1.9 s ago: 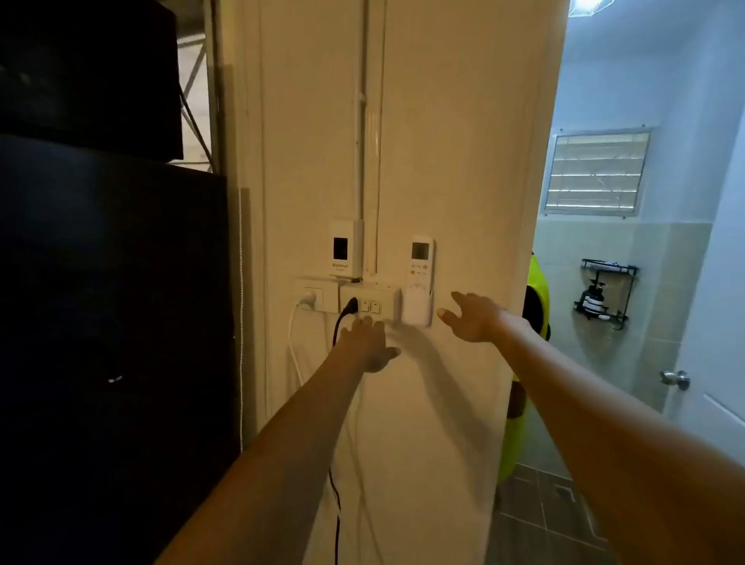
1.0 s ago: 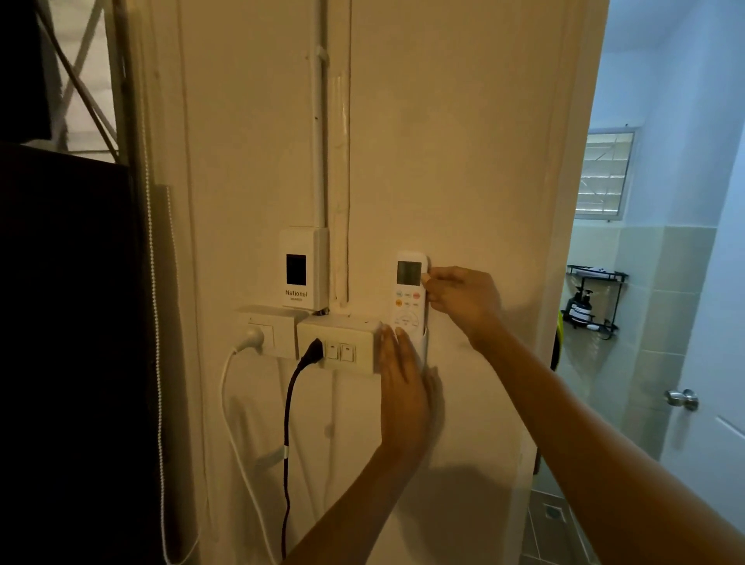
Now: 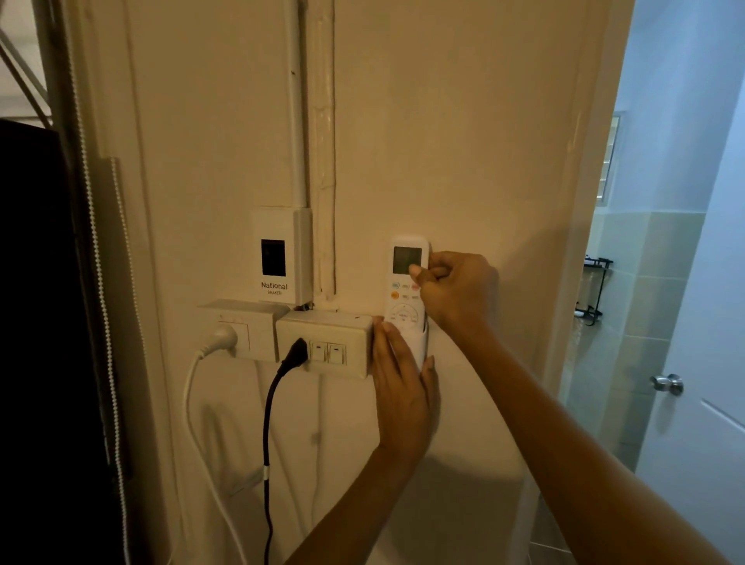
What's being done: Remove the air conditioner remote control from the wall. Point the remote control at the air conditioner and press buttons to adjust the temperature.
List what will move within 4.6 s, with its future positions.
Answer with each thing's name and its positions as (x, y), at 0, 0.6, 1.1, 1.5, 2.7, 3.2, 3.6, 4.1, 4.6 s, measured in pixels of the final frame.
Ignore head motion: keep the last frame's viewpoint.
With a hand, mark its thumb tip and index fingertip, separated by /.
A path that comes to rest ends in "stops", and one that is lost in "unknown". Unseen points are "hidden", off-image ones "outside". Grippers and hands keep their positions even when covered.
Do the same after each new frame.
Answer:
white AUX remote control: (406, 299) (406, 299) (406, 300) (411, 275) (476, 350) outside hidden hidden hidden
left hand: (428, 357)/(388, 325) (429, 358)/(388, 324) (430, 359)/(387, 324) (429, 359)/(387, 323) (410, 342)/(421, 328) outside unknown
right hand: (412, 266)/(419, 265) (413, 266)/(419, 261) (413, 265)/(418, 263) (418, 236)/(420, 246) (481, 277)/(496, 287) (371, 429)/(365, 417) unknown

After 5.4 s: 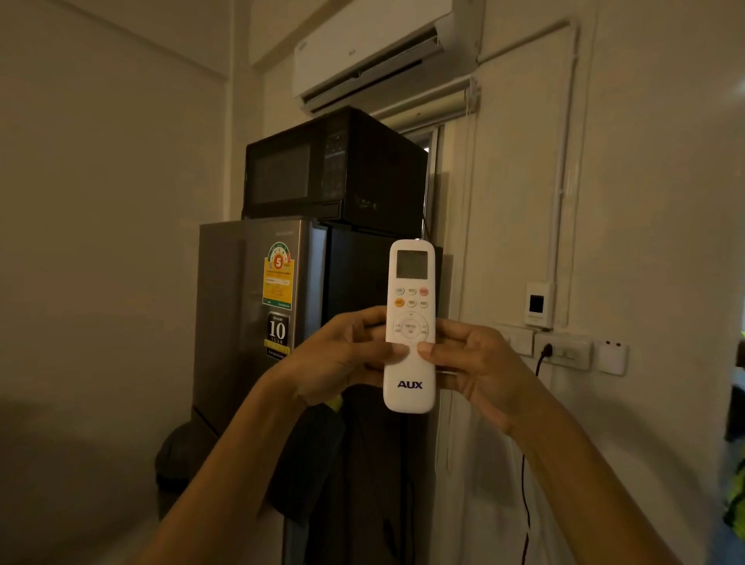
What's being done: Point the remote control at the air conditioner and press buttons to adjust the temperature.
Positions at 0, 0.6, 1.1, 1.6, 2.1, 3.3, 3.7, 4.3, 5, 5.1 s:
white AUX remote control: (411, 326) (411, 272) (415, 168) (412, 133) (416, 154) (423, 177) (422, 181) (417, 185) (413, 194) (413, 194)
left hand: (400, 352)/(414, 310) (403, 296)/(410, 256) (403, 188)/(419, 148) (402, 156)/(420, 116) (407, 180)/(422, 141) (414, 199)/(429, 163) (413, 202)/(429, 166) (411, 205)/(424, 170) (407, 212)/(417, 177) (406, 211)/(416, 177)
right hand: (419, 347)/(411, 315) (415, 285)/(419, 257) (422, 182)/(421, 157) (419, 151)/(418, 130) (432, 146)/(421, 146) (432, 156)/(426, 162) (429, 160)/(424, 169) (425, 164)/(422, 171) (422, 172)/(418, 179) (422, 173)/(418, 182)

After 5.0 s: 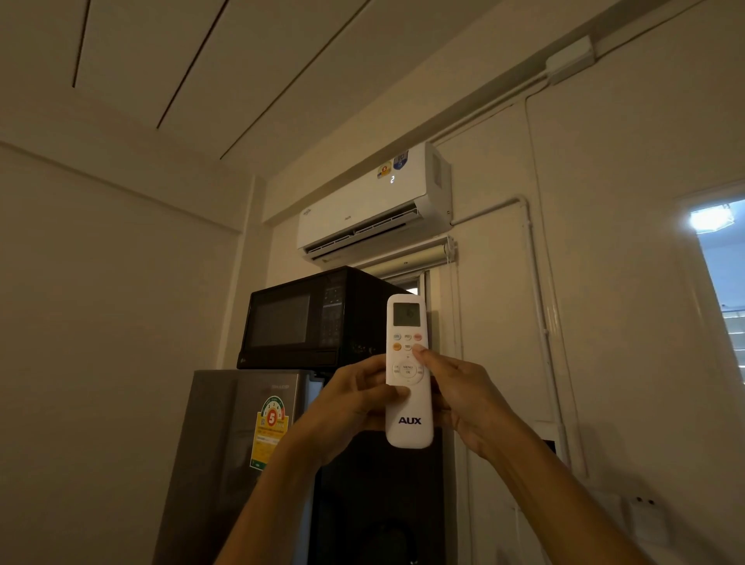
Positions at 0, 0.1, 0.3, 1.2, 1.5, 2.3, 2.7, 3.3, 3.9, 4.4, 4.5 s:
white AUX remote control: (407, 368) (407, 368) (406, 371) (412, 368) (414, 368) (415, 367) (416, 369) (415, 368) (414, 373) (409, 386) (408, 392)
left hand: (402, 387)/(410, 355) (402, 387)/(409, 355) (402, 390)/(408, 358) (408, 388)/(414, 355) (409, 388)/(416, 353) (411, 389)/(416, 355) (413, 390)/(418, 357) (412, 390)/(417, 357) (410, 394)/(416, 361) (405, 407)/(410, 372) (405, 414)/(410, 376)
right hand: (414, 348)/(411, 351) (414, 349)/(410, 354) (412, 351)/(408, 358) (417, 348)/(414, 358) (418, 348)/(415, 360) (420, 347)/(415, 359) (421, 347)/(417, 359) (420, 348)/(419, 359) (419, 351)/(418, 362) (417, 392)/(406, 375) (418, 406)/(406, 380)

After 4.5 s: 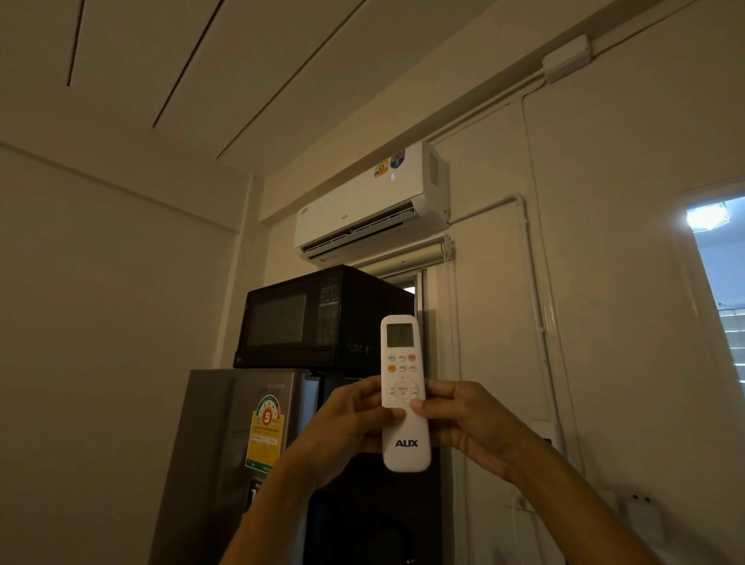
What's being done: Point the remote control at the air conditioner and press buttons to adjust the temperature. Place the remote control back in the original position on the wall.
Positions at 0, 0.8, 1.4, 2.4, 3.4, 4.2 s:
white AUX remote control: (403, 390) (480, 533) (608, 538) (661, 467) (637, 463) (636, 479)
left hand: (399, 413)/(404, 374) outside/(480, 517) outside/(605, 521) (659, 529)/(637, 502) (670, 533)/(626, 504) (670, 536)/(627, 504)
right hand: (413, 405)/(400, 378) (489, 559)/(478, 518) (620, 562)/(602, 524) (669, 485)/(659, 464) (642, 477)/(642, 462) (639, 481)/(647, 481)

